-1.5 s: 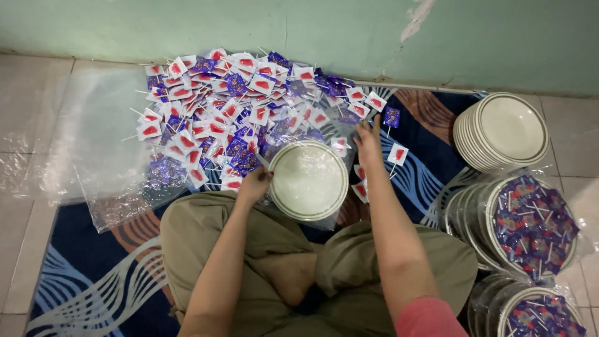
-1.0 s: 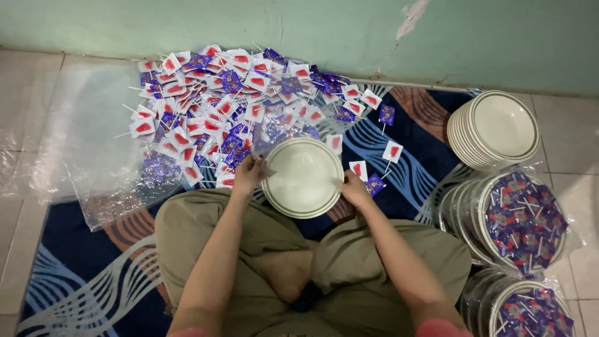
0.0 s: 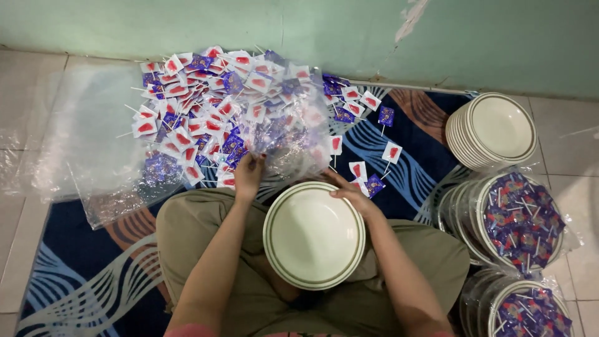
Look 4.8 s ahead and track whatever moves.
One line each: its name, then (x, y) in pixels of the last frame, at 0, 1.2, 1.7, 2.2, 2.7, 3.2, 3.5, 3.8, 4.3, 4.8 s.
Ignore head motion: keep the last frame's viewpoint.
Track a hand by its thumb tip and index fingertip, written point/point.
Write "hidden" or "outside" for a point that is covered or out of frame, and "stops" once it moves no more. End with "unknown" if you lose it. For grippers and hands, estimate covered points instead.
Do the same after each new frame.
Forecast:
cream plate with green rim: (314, 235) (306, 238) (299, 231) (303, 210) (303, 218) (303, 209) (305, 210) (308, 194) (315, 158) (305, 154)
clear plastic bag: (284, 126) (241, 135) (307, 137) (284, 114) (280, 121) (288, 123) (285, 117) (280, 114) (283, 121) (290, 126)
left hand: (263, 155)/(260, 163) (254, 161)/(250, 165) (294, 176)/(287, 164) (255, 149)/(277, 160) (281, 165)/(277, 154) (263, 152)/(274, 161) (266, 154)/(278, 160) (289, 172)/(284, 159) (304, 174)/(298, 173) (295, 178)/(289, 168)
right hand: (330, 195)/(323, 170) (322, 196)/(312, 170) (319, 191)/(311, 187) (330, 182)/(324, 171) (329, 187)/(318, 170) (336, 184)/(329, 158) (335, 183)/(332, 158) (342, 177)/(338, 154) (347, 173)/(361, 162) (334, 177)/(342, 161)

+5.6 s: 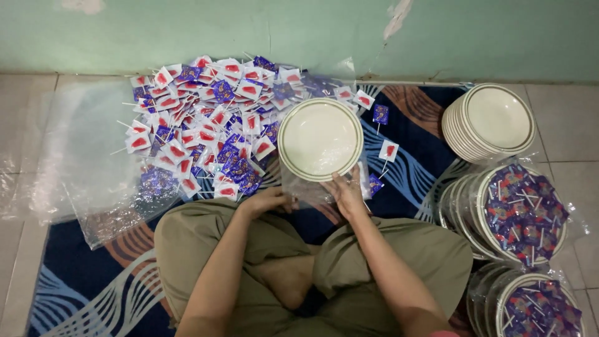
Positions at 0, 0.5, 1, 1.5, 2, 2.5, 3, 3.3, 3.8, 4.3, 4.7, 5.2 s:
cream plate with green rim: (320, 139) (336, 134) (335, 131) (345, 143) stops
clear plastic bag: (320, 140) (336, 157) (331, 156) (332, 156) (333, 158) (337, 150) stops
left hand: (294, 202)/(298, 199) (295, 202)/(297, 201) (293, 198)/(294, 197) (309, 206)/(294, 174) (301, 183)/(303, 183) (305, 190)/(310, 187) (307, 191)/(311, 183) (303, 169)/(306, 175) (308, 160)/(301, 169) (307, 162)/(306, 159) (295, 179)/(294, 163) (301, 187)/(298, 170)
right hand: (334, 171)/(354, 158) (343, 164)/(365, 153) (336, 159)/(357, 149) (329, 210)/(345, 183) (352, 216)/(360, 201) (381, 184)/(380, 179) (373, 173)/(372, 180) (364, 174)/(365, 183) (365, 174)/(370, 185) (363, 170)/(366, 174) (372, 181)/(374, 171) (359, 181)/(373, 172)

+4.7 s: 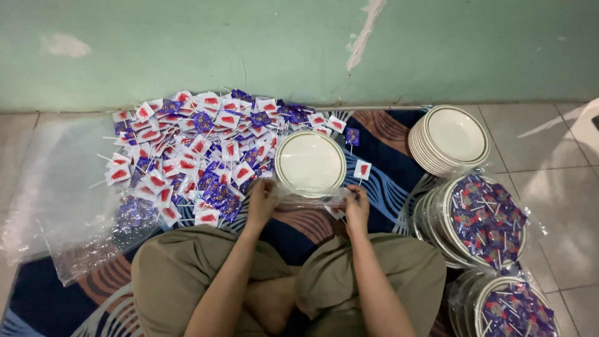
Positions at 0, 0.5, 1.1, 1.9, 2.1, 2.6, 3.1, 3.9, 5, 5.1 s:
left hand: (275, 199)/(273, 184) (279, 205)/(276, 189) (275, 191)/(278, 184) (280, 176)/(278, 178) (279, 165)/(284, 167) (291, 191)/(280, 176) (274, 196)/(280, 187) (282, 169)/(284, 171) (283, 188)/(282, 180) (281, 182)/(280, 180)
right hand: (348, 196)/(349, 186) (335, 197)/(348, 188) (350, 183)/(352, 182) (340, 182)/(339, 190) (349, 178)/(347, 190) (345, 183)/(356, 179) (349, 185)/(348, 189) (344, 173)/(344, 184) (350, 180)/(347, 182) (346, 181)/(346, 185)

